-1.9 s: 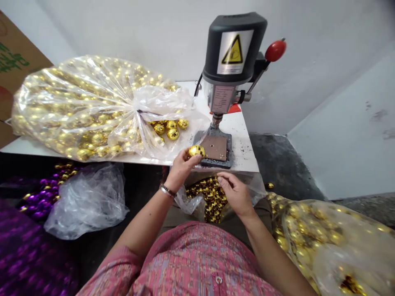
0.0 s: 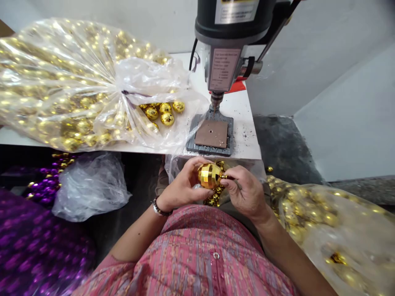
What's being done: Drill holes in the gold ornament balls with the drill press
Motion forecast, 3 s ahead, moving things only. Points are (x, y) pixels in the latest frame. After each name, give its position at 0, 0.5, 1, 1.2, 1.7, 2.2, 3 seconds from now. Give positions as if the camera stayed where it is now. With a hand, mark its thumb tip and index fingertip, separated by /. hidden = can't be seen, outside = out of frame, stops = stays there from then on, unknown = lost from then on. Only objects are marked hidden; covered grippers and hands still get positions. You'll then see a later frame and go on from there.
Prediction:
gold ornament ball: (210, 175) (209, 183) (211, 186) (210, 186) (208, 193) (210, 208) (207, 203)
left hand: (214, 194)/(211, 164) (218, 196)/(215, 171) (223, 198)/(216, 178) (222, 197)/(214, 178) (217, 202)/(214, 183) (220, 226)/(219, 205) (214, 210)/(216, 195)
right hand: (220, 181)/(219, 176) (213, 191)/(218, 188) (215, 198)/(217, 195) (217, 195)/(217, 197) (212, 190)/(218, 193) (218, 204)/(220, 213) (214, 200)/(208, 195)

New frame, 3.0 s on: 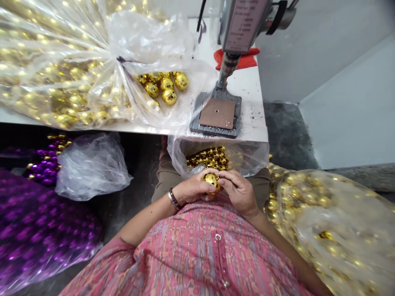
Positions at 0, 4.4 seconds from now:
gold ornament ball: (211, 182) outside
left hand: (219, 188)/(219, 175) (178, 92)/(180, 95)

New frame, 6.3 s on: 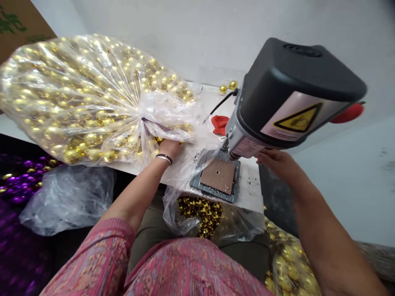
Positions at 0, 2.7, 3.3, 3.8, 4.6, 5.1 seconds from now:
drill press lever with red knob: (347, 113) hidden (315, 173) (294, 180) (323, 151) (320, 152)
left hand: (182, 143)/(181, 140) (222, 176)/(220, 159) (221, 177)/(220, 159) (221, 177)/(222, 161) (219, 178)/(220, 163) unknown
right hand: (259, 145)/(257, 150) (350, 68)/(358, 100) (303, 156)/(293, 163) (276, 168)/(269, 167) (351, 136)/(311, 145) (351, 126)/(315, 143)

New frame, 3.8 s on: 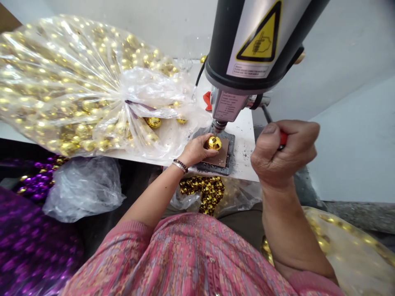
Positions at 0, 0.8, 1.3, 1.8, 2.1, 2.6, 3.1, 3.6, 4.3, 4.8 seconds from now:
gold ornament ball: hidden hidden hidden (180, 125) (194, 141) (205, 141) (212, 145) stops
drill press lever with red knob: (281, 138) (307, 94) (303, 100) (309, 96) (324, 44) (309, 43) (308, 44) (298, 118) (276, 143) (304, 109)
right hand: (260, 126)/(256, 130) (331, 60)/(295, 91) (332, 48)/(299, 88) (328, 37)/(302, 79) (324, 10)/(332, 33) outside/(320, 27) outside/(323, 24) (285, 102)/(283, 115) (265, 133)/(260, 134) (309, 85)/(290, 104)

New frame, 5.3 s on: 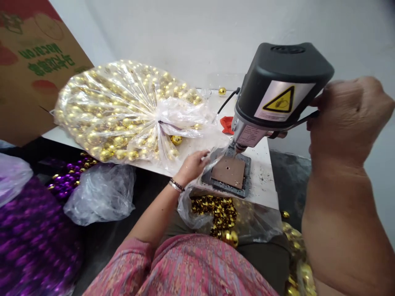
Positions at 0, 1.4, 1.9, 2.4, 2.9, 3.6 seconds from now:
gold ornament ball: hidden (215, 159) (223, 160) (228, 163) stops
drill press lever with red knob: (330, 107) (326, 104) (327, 93) (325, 96) (304, 164) (284, 175)
left hand: (206, 159)/(209, 152) (220, 162)/(217, 150) (227, 166)/(225, 155) (234, 172)/(232, 157) (235, 173)/(233, 158) (235, 172)/(233, 161)
right hand: (334, 79)/(314, 104) (330, 80)/(326, 101) (325, 67)/(321, 90) (324, 68)/(326, 90) (293, 151)/(287, 155) (281, 166)/(276, 166)

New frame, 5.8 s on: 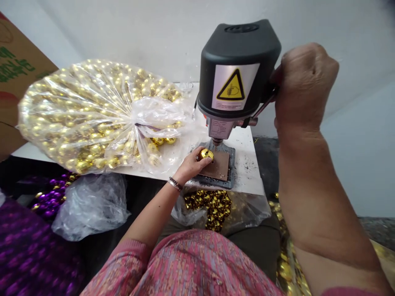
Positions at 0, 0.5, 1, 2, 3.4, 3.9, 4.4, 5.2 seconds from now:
gold ornament ball: (206, 155) (212, 157) (214, 158) (215, 158) hidden hidden hidden hidden
gold ornament ball: hidden hidden hidden hidden hidden (184, 145) (200, 155) (214, 157)
drill press lever with red knob: (289, 78) (288, 74) (292, 94) (265, 157) hidden (289, 100) (288, 72) (284, 74)
left hand: (211, 158)/(209, 150) (215, 165)/(213, 151) (218, 166)/(217, 153) (218, 167)/(217, 154) unknown
right hand: (291, 55)/(283, 72) (286, 48)/(281, 70) (282, 68)/(289, 93) (257, 150)/(253, 150) unknown

